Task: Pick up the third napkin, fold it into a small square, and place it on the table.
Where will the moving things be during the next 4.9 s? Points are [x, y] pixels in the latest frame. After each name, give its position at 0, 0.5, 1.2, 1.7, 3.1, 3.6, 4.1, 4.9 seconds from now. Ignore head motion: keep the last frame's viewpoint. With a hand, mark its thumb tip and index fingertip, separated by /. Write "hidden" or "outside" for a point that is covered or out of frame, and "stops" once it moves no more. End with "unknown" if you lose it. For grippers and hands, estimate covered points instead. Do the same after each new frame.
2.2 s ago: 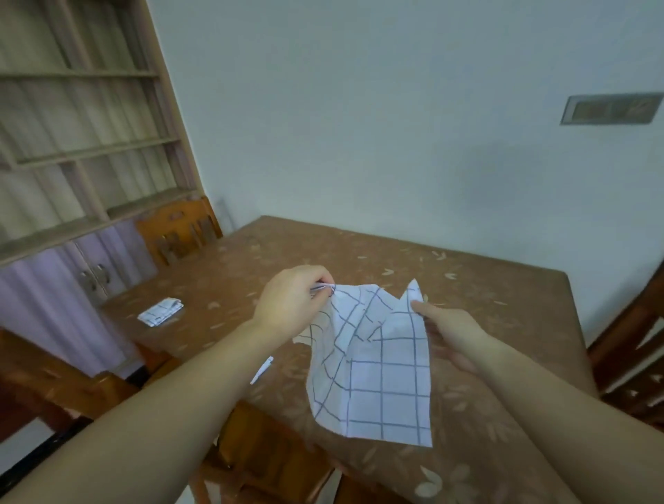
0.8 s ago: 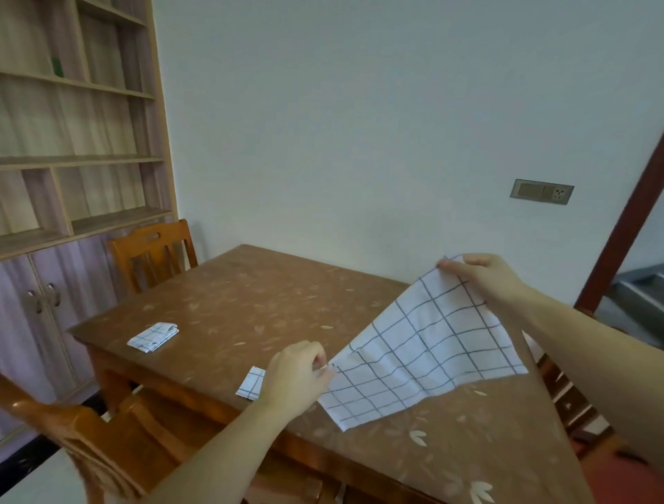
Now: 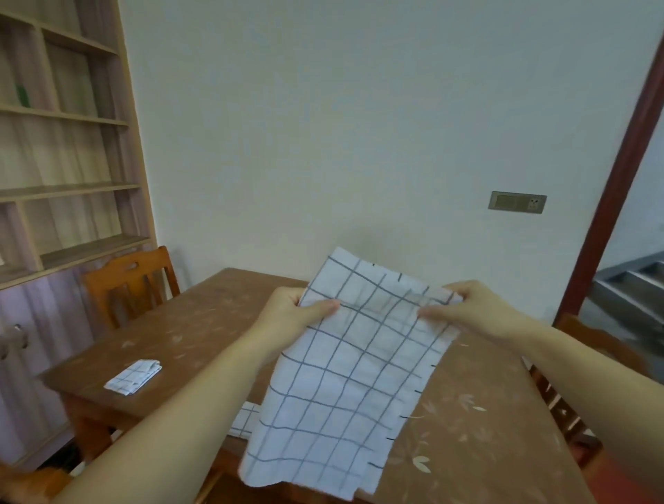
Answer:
white checked napkin: [348, 374] [350, 355] [356, 367] [342, 369] [344, 357] [371, 369] [371, 391] [378, 362]
left hand: [336, 303]/[335, 309] [304, 295]/[310, 297] [302, 289]/[313, 291] [317, 304]/[307, 332] [285, 320]/[291, 325] [303, 318]/[309, 325] [306, 339]/[307, 336] [332, 315]/[331, 319]
right hand: [418, 310]/[423, 314] [402, 280]/[404, 296] [413, 273]/[415, 289] [338, 253]/[366, 269] [406, 295]/[415, 316] [406, 268]/[408, 284] [410, 320]/[428, 294] [434, 338]/[444, 342]

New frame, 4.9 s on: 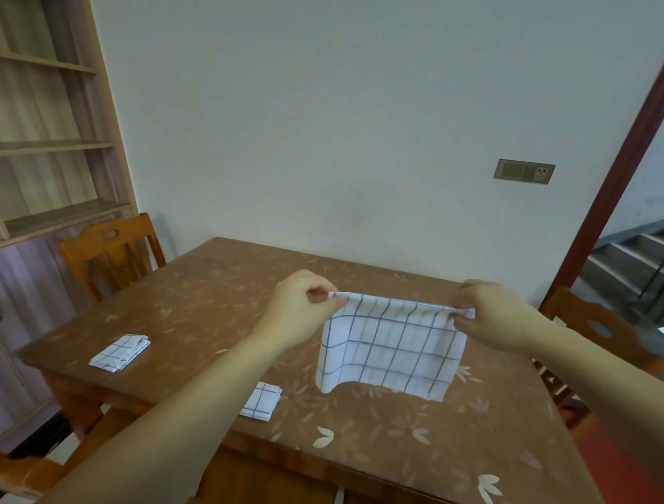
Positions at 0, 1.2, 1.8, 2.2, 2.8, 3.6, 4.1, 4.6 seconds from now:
white checked napkin: [392, 345] [344, 333] [368, 352] [359, 345] [369, 352] [355, 309] [375, 331] [377, 311]
left hand: [342, 295]/[341, 299] [324, 269]/[325, 267] [337, 249]/[361, 277] [353, 261]/[361, 271] [361, 261]/[366, 272] [312, 235]/[318, 239] [342, 261]/[344, 265] [337, 284]/[346, 284]
right hand: [454, 319]/[463, 323] [392, 282]/[394, 274] [374, 267]/[372, 271] [382, 273]/[385, 286] [377, 263]/[381, 276] [414, 249]/[410, 250] [422, 251]/[414, 266] [410, 305]/[399, 315]

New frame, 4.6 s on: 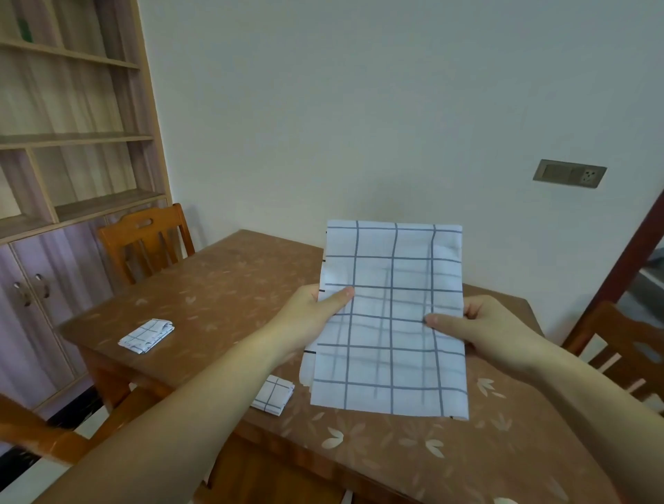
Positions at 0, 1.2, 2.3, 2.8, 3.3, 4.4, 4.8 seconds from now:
white checked napkin: [391, 318] [407, 324] [420, 367] [400, 311] [401, 296] [412, 338] [422, 329]
left hand: [351, 287]/[361, 287] [360, 319]/[369, 314] [375, 312]/[383, 324] [382, 287]/[386, 302] [386, 298]/[391, 304] [373, 306]/[394, 295] [396, 324]/[402, 332]
right hand: [427, 314]/[415, 324] [478, 314]/[463, 324] [426, 273]/[431, 310] [426, 294]/[429, 331] [423, 310]/[415, 330] [457, 323]/[448, 337] [475, 314]/[453, 327]

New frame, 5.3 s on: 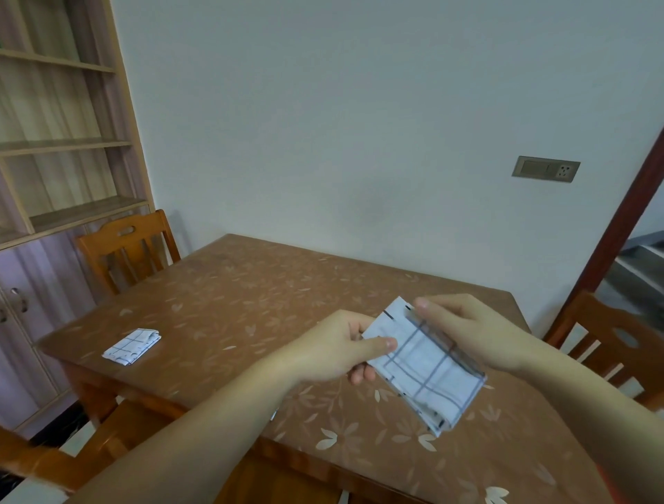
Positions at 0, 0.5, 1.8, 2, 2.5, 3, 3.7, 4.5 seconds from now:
white checked napkin: [425, 366] [401, 351] [472, 426] [471, 455] [456, 451] [454, 450] [455, 450] [456, 463]
left hand: [394, 340]/[404, 354] [376, 315]/[380, 343] [451, 440]/[460, 440] [453, 469]/[461, 461] [441, 459]/[439, 445] [436, 456]/[429, 442] [434, 459]/[430, 469] [434, 472]/[431, 470]
right hand: [407, 302]/[418, 337] [395, 316]/[409, 346] [489, 441]/[478, 439] [489, 475]/[475, 477] [479, 467]/[474, 464] [474, 458]/[474, 458] [476, 470]/[478, 483] [476, 488]/[475, 493]

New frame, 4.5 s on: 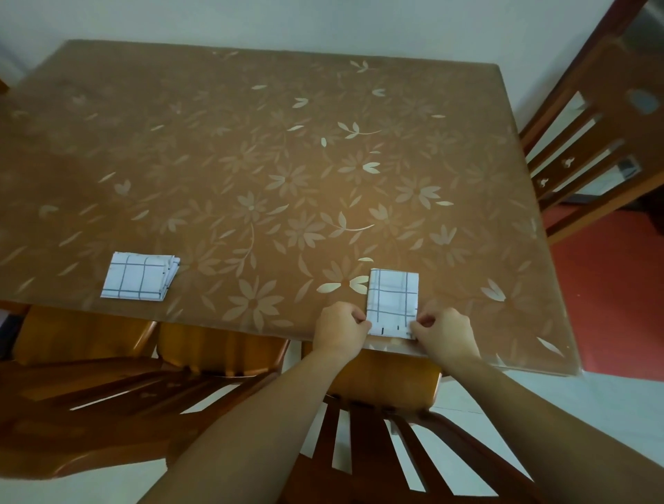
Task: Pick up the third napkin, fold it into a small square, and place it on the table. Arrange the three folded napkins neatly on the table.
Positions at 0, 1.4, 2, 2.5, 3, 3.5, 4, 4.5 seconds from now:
white checked napkin: [140, 276] [140, 276] [140, 276] [149, 281] [155, 285] [121, 284] stops
white checked napkin: outside outside outside outside outside outside outside [1, 247]
left hand: [366, 318]/[364, 315] [1, 319]/[11, 308] [85, 285]/[93, 278] [115, 288]/[119, 289] [123, 291]/[129, 291] outside outside outside
right hand: [413, 324]/[412, 329] [123, 323]/[161, 295] [151, 290]/[159, 302] [169, 295]/[173, 305] [180, 300]/[185, 310] outside/[21, 193] outside outside

